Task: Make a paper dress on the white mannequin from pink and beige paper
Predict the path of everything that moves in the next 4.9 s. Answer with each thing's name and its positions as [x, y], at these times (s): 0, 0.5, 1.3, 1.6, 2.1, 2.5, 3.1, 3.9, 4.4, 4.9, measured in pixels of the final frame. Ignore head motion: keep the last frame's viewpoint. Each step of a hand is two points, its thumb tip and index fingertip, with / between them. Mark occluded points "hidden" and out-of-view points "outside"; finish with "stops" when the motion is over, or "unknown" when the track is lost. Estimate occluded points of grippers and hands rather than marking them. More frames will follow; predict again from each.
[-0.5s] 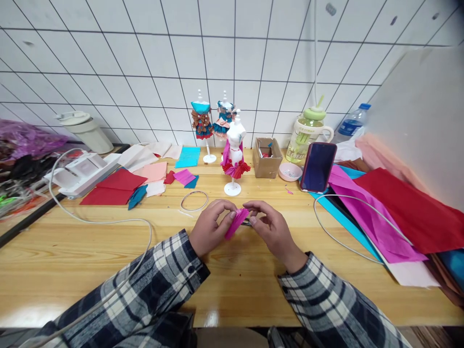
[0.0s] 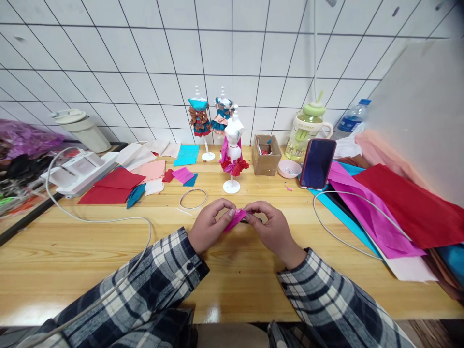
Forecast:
pleated magenta paper piece: [236, 219] [236, 213] [247, 167] [251, 164] [243, 167] [246, 166] [245, 162] [247, 167] [239, 164] [243, 162]
white mini mannequin with magenta and red skirt: [233, 152] [233, 152] [239, 143] [240, 149] [245, 157] [246, 158] [242, 155] [251, 158] [244, 153] [241, 155]
left hand: [235, 211]/[236, 213] [224, 205]/[224, 196] [242, 182]/[242, 183] [233, 190]/[236, 199] [232, 193]/[235, 202] [231, 194]/[231, 206] [229, 191]/[231, 202] [231, 192]/[236, 197] [231, 192]/[230, 207] [233, 193]/[229, 200]
right hand: [244, 214]/[242, 214] [248, 212]/[247, 210] [256, 155]/[254, 155] [260, 149]/[260, 151] [255, 151]/[255, 153] [257, 151]/[259, 153] [258, 152]/[262, 154] [258, 152]/[279, 159] [254, 148]/[254, 149] [258, 149]/[258, 152]

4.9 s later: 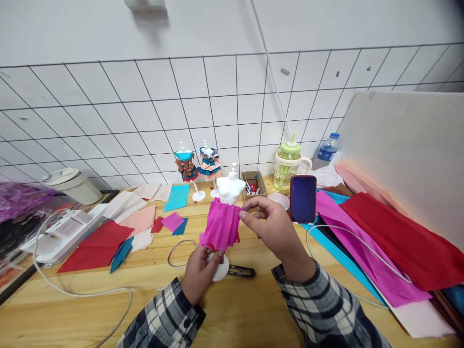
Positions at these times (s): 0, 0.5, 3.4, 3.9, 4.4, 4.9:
pleated magenta paper piece: [226, 227] [225, 229] [221, 236] [241, 232] [229, 212] [216, 212]
white mini mannequin with magenta and red skirt: [225, 216] [220, 217] hidden [230, 222] [224, 220] [212, 221]
right hand: [239, 213]/[240, 212] [234, 218]/[236, 219] [228, 228]/[230, 225] [239, 213]/[243, 218] [236, 224]/[235, 224] [218, 244]/[222, 239]

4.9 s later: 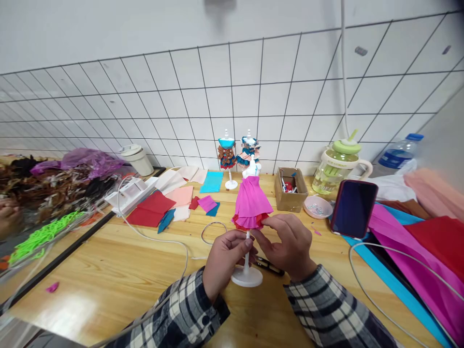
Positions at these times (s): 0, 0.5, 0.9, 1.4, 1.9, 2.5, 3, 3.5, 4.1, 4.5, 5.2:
pleated magenta paper piece: [255, 199] [258, 200] [257, 202] [259, 209] [265, 274] [265, 280] [264, 277] [268, 276] [271, 280] [268, 280] [263, 279]
white mini mannequin with magenta and red skirt: [251, 208] [253, 210] [252, 206] [257, 212] [255, 269] [257, 277] [256, 275] [260, 273] [264, 277] [264, 279] [260, 279]
left hand: [255, 241]/[250, 242] [256, 243]/[251, 245] [255, 239]/[247, 239] [262, 247]/[251, 245] [231, 263]/[231, 270] [228, 269]/[231, 269] [229, 269]/[230, 269] [255, 288]/[254, 282] [253, 286]/[251, 284] [252, 283]/[254, 284] [252, 281]/[253, 278]
right hand: [256, 231]/[262, 227] [257, 229]/[260, 223] [258, 237]/[256, 229] [279, 219]/[266, 214] [283, 252]/[273, 237] [276, 274]/[276, 268] [276, 277]/[276, 274] [274, 272]/[274, 270] [274, 275]/[274, 273] [265, 292]/[261, 279] [261, 281]/[260, 278]

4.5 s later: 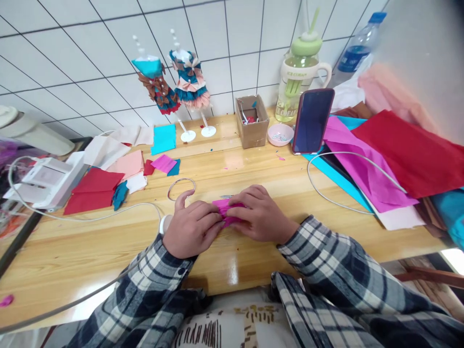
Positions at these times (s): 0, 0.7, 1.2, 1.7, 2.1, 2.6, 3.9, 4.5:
pleated magenta paper piece: [227, 212] [223, 213] [221, 214] [222, 213] [212, 219] stops
white mini mannequin with magenta and red skirt: [225, 213] [222, 214] [220, 215] [219, 213] [204, 219] stops
thin roll of white tape: [181, 189] [181, 189] [181, 189] [181, 189] [181, 189] [181, 189] [220, 186] [218, 186]
left hand: [220, 220]/[222, 220] [220, 219]/[221, 216] [218, 215]/[219, 215] [213, 213]/[214, 213] [200, 208]/[202, 203] unknown
right hand: [233, 222]/[228, 214] [230, 215]/[229, 214] [228, 212]/[228, 210] [231, 210]/[231, 207] [261, 180]/[259, 178] [275, 173]/[272, 175] [222, 197]/[220, 199] [217, 206]/[208, 205]

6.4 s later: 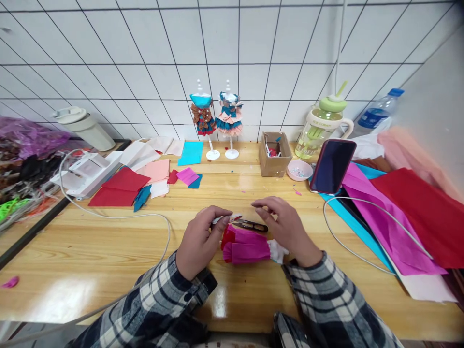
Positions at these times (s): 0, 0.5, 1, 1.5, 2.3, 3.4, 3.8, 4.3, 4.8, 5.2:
thin roll of white tape: [225, 218] [225, 216] [223, 214] [227, 217] [225, 215] [203, 201] [178, 200] [173, 210] stops
black thread snips: [249, 225] [266, 213] [243, 214] [239, 220] [239, 225] [255, 210] [273, 212] [269, 211] [277, 215] [277, 215]
left hand: [227, 217]/[231, 215] [221, 214]/[224, 209] [220, 211]/[220, 210] [225, 215]/[224, 214] [221, 213]/[221, 212] [206, 206]/[207, 195] [188, 205]/[181, 189] [239, 261]/[244, 239] [235, 250]/[238, 241] [234, 247]/[236, 235]
right hand: [256, 214]/[251, 212] [274, 223]/[269, 217] [245, 221]/[241, 219] [238, 226]/[237, 224] [238, 229]/[238, 227] [255, 213]/[256, 214] [271, 215]/[273, 208] [265, 206]/[263, 205] [272, 199]/[268, 199] [252, 228]/[245, 228]

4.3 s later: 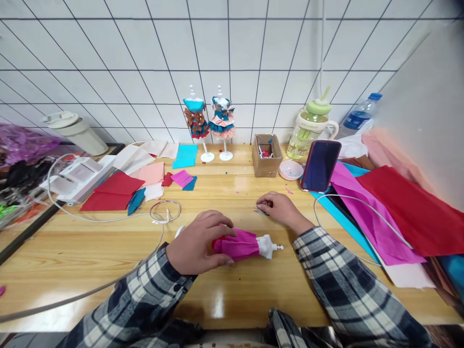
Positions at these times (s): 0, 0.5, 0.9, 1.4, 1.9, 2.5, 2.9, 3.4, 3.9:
pleated magenta paper piece: [241, 245] [242, 244] [239, 245] [234, 247] [233, 246] [232, 244] stops
white mini mannequin with magenta and red skirt: [236, 245] [238, 243] [232, 244] [225, 246] stops
left hand: [232, 258]/[237, 237] [229, 249]/[232, 240] [228, 246]/[230, 234] [228, 247]/[228, 235] [225, 239]/[227, 239] [226, 238]/[226, 239] [223, 241]/[225, 241] [225, 243]/[225, 241] [226, 249]/[226, 242]
right hand: [258, 205]/[257, 205] [265, 199]/[261, 199] [245, 227]/[238, 227] [239, 242]/[229, 241] [239, 242]/[229, 241] [233, 243]/[232, 238] [234, 246]/[233, 241] [235, 246]/[234, 244] [233, 244]/[231, 240]

